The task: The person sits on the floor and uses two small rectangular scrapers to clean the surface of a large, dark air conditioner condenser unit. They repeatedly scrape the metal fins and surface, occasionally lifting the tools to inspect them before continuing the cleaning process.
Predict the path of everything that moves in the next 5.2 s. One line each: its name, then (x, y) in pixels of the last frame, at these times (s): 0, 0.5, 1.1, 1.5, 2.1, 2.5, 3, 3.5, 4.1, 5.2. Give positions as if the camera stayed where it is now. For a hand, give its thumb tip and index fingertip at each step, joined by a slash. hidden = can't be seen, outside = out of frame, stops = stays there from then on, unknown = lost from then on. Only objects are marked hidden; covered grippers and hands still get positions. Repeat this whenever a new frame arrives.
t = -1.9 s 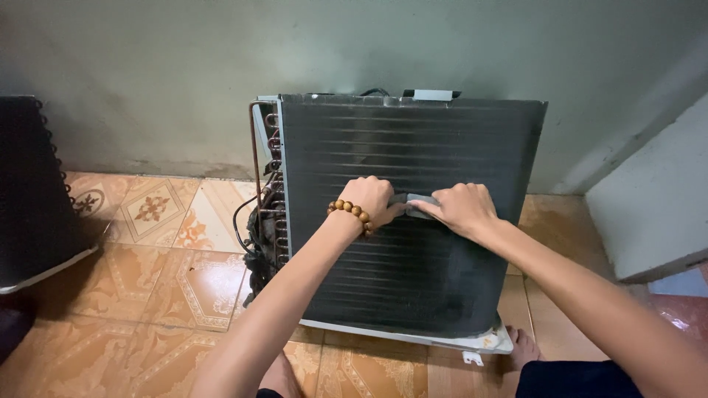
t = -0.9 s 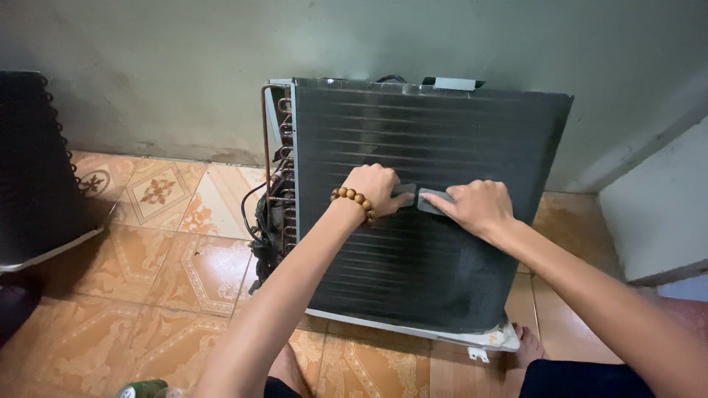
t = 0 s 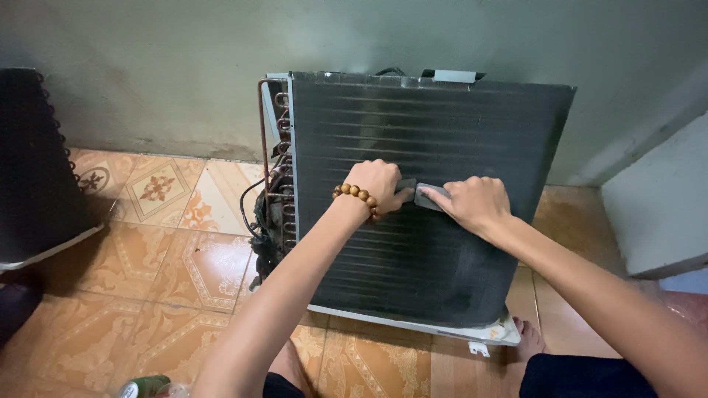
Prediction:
translucent grey rectangular scraper: (405, 187) (407, 187) (409, 185) (410, 186) (409, 185) (408, 184) (406, 187) (407, 183) (404, 235) (397, 230)
light blue-grey rectangular scraper: (435, 196) (432, 196) (429, 194) (429, 194) (428, 193) (425, 193) (424, 196) (439, 199) (445, 241) (420, 226)
left hand: (406, 195)/(389, 189) (407, 195)/(389, 188) (405, 195)/(392, 190) (402, 195)/(392, 190) (404, 196)/(389, 190) (404, 195)/(391, 190) (405, 195)/(389, 191) (420, 201)/(397, 177) (400, 223)/(393, 223) (372, 246)/(375, 244)
right hand: (429, 192)/(454, 201) (430, 189)/(454, 201) (426, 186)/(452, 200) (427, 186)/(452, 198) (426, 185)/(450, 197) (423, 186)/(448, 196) (423, 187)/(446, 197) (433, 188)/(461, 213) (457, 260)/(451, 238) (419, 242)/(436, 236)

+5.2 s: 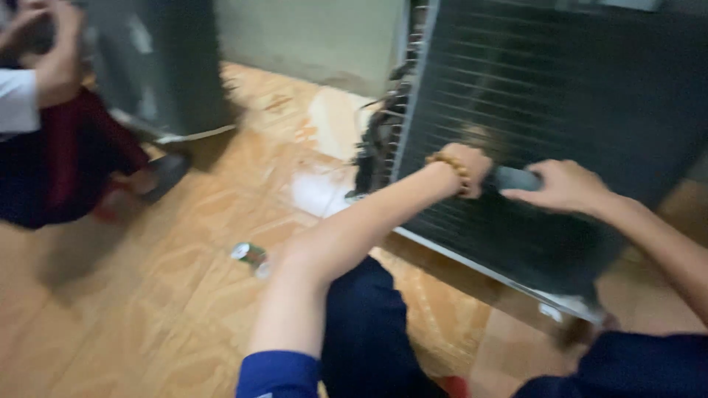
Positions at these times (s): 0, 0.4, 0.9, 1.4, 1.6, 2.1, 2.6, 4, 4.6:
translucent grey rectangular scraper: (489, 179) (489, 186) (481, 167) (491, 166) (488, 172) (491, 172) stops
light blue-grey rectangular scraper: (517, 180) (530, 177) (524, 179) (518, 177) (511, 177) (513, 178) (514, 178) stops
left hand: (458, 190)/(461, 189) (483, 187)/(479, 180) (478, 166)/(461, 165) (484, 168)/(470, 166) (482, 173)/(468, 173) stops
right hand: (511, 195)/(531, 195) (521, 182)/(549, 193) (520, 183)/(538, 186) (517, 180)/(533, 186) (511, 181)/(526, 190) (514, 183)/(527, 186) (515, 183)/(527, 185) (516, 182)/(533, 193) (517, 181)/(532, 189)

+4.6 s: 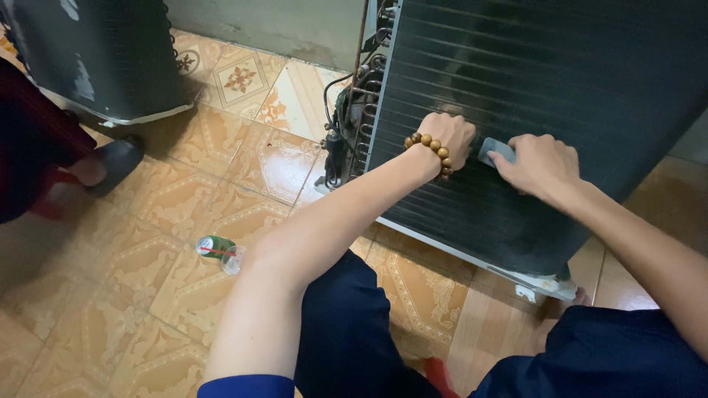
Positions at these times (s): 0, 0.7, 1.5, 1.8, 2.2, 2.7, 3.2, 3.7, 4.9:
light blue-grey rectangular scraper: (499, 151) (496, 150) (495, 151) (496, 151) (496, 149) (496, 153) (498, 151) (496, 150) (527, 139)
left hand: (464, 145)/(451, 146) (467, 147)/(450, 154) (464, 145)/(449, 153) (460, 143)/(449, 150) (462, 146)/(458, 132) (464, 149)/(463, 131) (462, 148)/(458, 132) (466, 150)/(463, 133) (463, 154)/(470, 126)
right hand: (498, 153)/(512, 162) (495, 156)/(515, 150) (497, 153)/(513, 154) (498, 155)/(513, 153) (499, 151)/(512, 150) (497, 158)/(509, 162) (498, 154)/(511, 161) (497, 156)/(510, 162) (524, 142)/(543, 140)

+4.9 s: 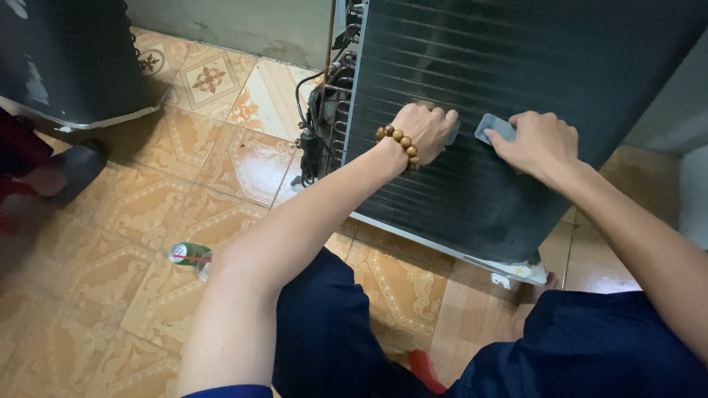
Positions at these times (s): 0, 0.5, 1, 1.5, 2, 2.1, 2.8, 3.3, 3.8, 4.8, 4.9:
translucent grey rectangular scraper: (451, 133) (454, 131) (456, 132) (429, 83) (450, 118) (451, 119) (467, 104) (467, 105) (457, 129) (449, 75) (447, 75)
light blue-grey rectangular scraper: (498, 130) (500, 128) (496, 127) (503, 102) (490, 121) (490, 121) (480, 143) (477, 141) (476, 134) (479, 126) (481, 124)
left hand: (438, 147)/(444, 118) (440, 147)/(448, 118) (445, 139)/(457, 109) (459, 85)/(475, 56) (450, 127)/(441, 113) (450, 129)/(441, 113) (467, 116)/(457, 105) (467, 114)/(458, 104) (465, 113)/(456, 102) (481, 78)/(453, 73) (474, 93)/(449, 71)
right hand: (496, 133)/(514, 131) (496, 132)/(515, 129) (494, 130)/(509, 137) (499, 113)/(514, 79) (483, 127)/(483, 141) (483, 126)/(485, 137) (479, 124)/(491, 145) (476, 124)/(490, 146) (481, 113)/(486, 142) (489, 112)/(488, 136) (492, 112)/(491, 138)

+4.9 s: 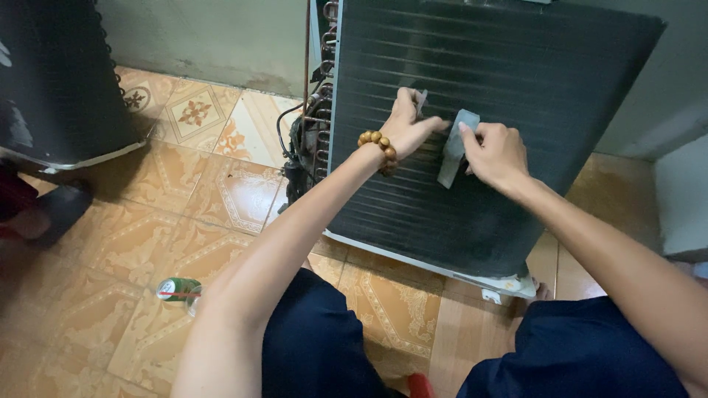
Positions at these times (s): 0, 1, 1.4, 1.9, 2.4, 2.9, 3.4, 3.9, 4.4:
translucent grey rectangular scraper: (420, 104) (423, 150) (428, 152) (427, 153) (425, 153) (422, 153) (419, 153) (416, 152) (412, 152)
light blue-grey rectangular scraper: (456, 148) (451, 152) (448, 157) (448, 158) (450, 159) (453, 160) (456, 160) (459, 160) (462, 161)
left hand: (446, 119)/(423, 99) (435, 133)/(423, 131) (438, 136)/(428, 134) (437, 135)/(427, 138) (435, 136)/(423, 137) (431, 136)/(420, 137) (429, 134)/(418, 136) (427, 135)/(415, 135) (423, 135)/(412, 136)

